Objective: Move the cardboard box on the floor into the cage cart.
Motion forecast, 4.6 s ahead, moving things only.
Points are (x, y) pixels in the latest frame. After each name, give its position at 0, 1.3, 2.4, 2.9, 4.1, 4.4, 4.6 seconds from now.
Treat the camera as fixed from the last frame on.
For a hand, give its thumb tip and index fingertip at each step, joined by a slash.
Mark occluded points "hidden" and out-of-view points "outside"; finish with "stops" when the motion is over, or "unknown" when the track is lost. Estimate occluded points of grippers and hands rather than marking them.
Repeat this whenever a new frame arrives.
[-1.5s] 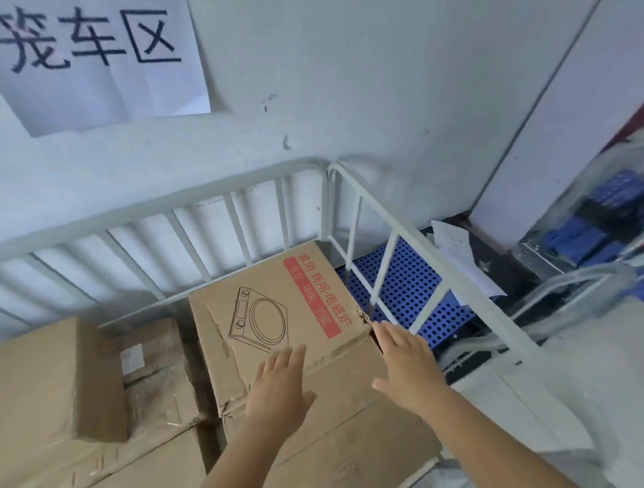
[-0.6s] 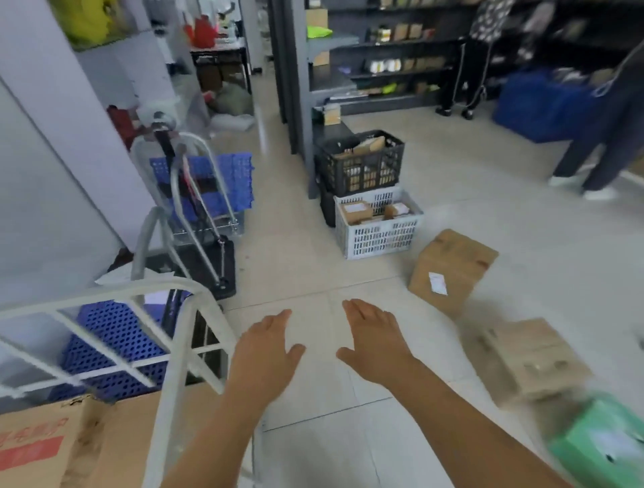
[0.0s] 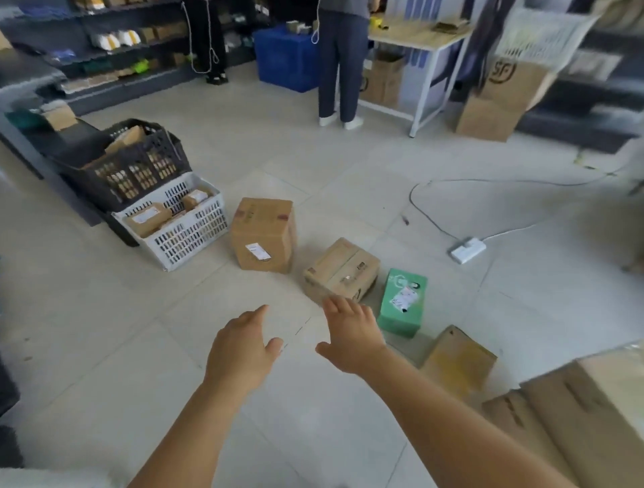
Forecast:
wide cardboard box with red 40: (596, 413) (596, 413) outside outside hidden hidden hidden
left hand: (279, 327)/(263, 294) outside outside outside unknown
right hand: (313, 340)/(321, 295) outside outside outside unknown

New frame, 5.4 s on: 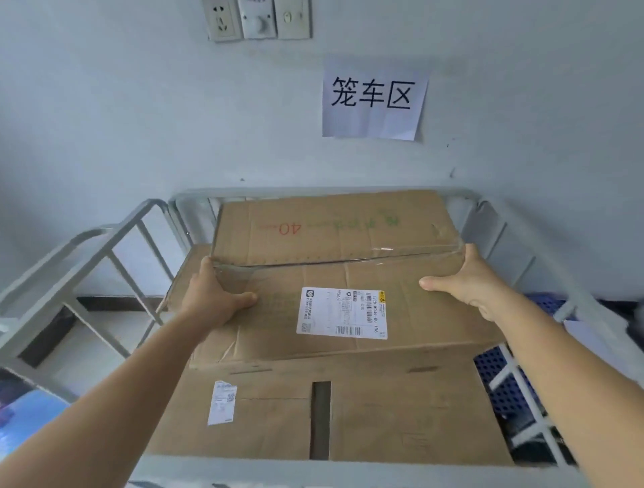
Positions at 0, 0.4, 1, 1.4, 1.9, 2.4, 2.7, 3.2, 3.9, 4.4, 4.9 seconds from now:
wide cardboard box with red 40: (340, 280) (415, 334) (435, 368) (437, 380) (444, 374) (455, 388) (455, 388) hidden hidden hidden hidden
left hand: (259, 297)/(222, 263) (351, 340)/(307, 312) (374, 384)/(337, 353) (379, 399)/(345, 363) (381, 389)/(358, 357) (323, 380)/(300, 338) (228, 442)/(183, 382) outside unknown
right hand: (417, 279)/(465, 243) (477, 337)/(514, 312) (491, 383)/(523, 363) (495, 399)/(519, 380) (485, 385)/(505, 346) (389, 362)/(393, 307) (291, 401)/(292, 322) outside unknown

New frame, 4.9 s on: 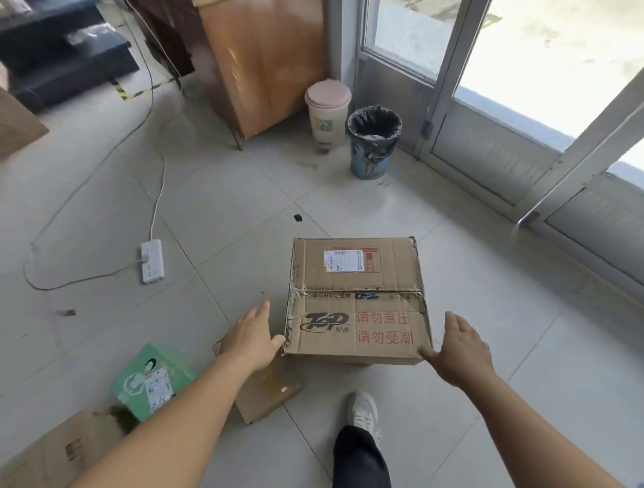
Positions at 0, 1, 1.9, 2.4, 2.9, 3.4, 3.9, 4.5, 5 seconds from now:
cardboard box with TOP logo: (356, 299) (358, 299) (382, 279) (465, 313) outside hidden hidden hidden hidden
left hand: (283, 331)/(264, 295) (313, 297)/(285, 277) (320, 268)/(292, 236) (365, 265)/(343, 205) outside unknown
right hand: (417, 341)/(453, 306) (392, 301)/(420, 282) (433, 290)/(470, 270) (582, 376)/outside unknown

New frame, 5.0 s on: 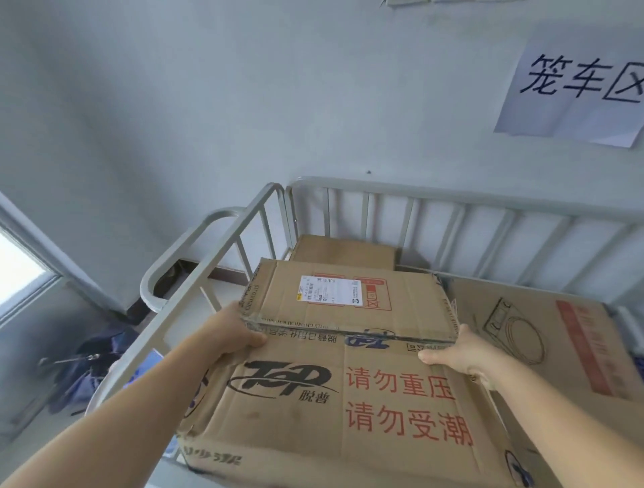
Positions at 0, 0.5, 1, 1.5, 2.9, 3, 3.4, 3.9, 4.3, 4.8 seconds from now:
cardboard box with TOP logo: (347, 362) (341, 377) (321, 372) (318, 386) (308, 395) (308, 394) (309, 397) (309, 397) (309, 397) hidden
left hand: (266, 343)/(253, 322) (275, 362)/(264, 345) (265, 360)/(257, 328) (261, 378)/(251, 344) (262, 386)/(256, 348) (270, 383)/(263, 344) (305, 372)/(296, 329) (439, 416)/(444, 349) outside unknown
right hand: (418, 359)/(454, 337) (397, 374)/(427, 357) (369, 390)/(397, 372) (365, 406)/(406, 382) (350, 411)/(386, 382) (347, 404)/(380, 375) (366, 396)/(399, 355) (496, 460)/(569, 418) outside unknown

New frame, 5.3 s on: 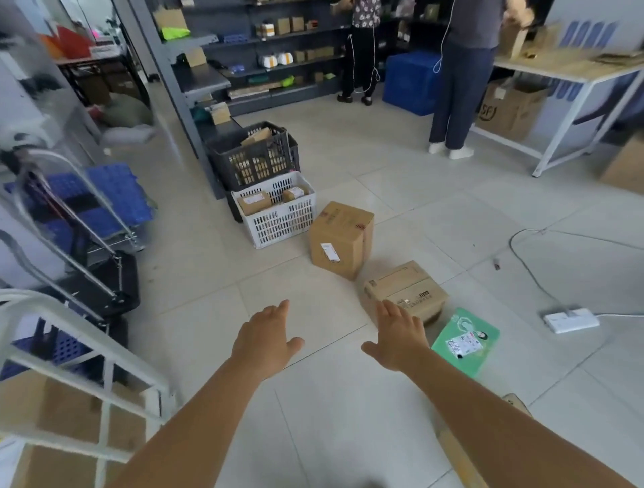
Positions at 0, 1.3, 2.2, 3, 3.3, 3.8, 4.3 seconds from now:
small cardboard box with pink tape: (341, 239) (341, 239) (341, 239) (347, 240) (342, 226) (325, 186) (279, 158)
left hand: (302, 332)/(284, 294) (320, 191)/(313, 179) (333, 206)/(327, 199) (329, 223)/(322, 210) (324, 210)/(315, 199) (309, 172)/(292, 161) (269, 148)/(248, 138)
right hand: (360, 339)/(377, 298) (360, 203)/(379, 194) (361, 215)/(376, 215) (348, 233)/(367, 229) (344, 215)/(363, 213) (335, 172)/(347, 163) (296, 141)/(304, 127)

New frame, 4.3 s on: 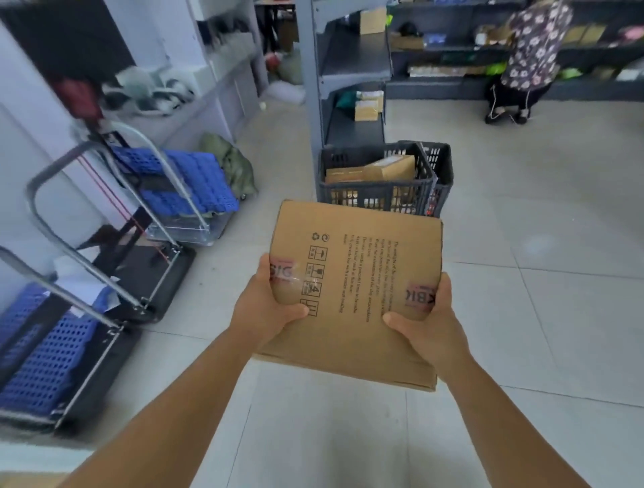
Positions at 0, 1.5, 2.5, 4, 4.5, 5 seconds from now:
small cardboard box with pink tape: (352, 290) hidden hidden outside outside outside

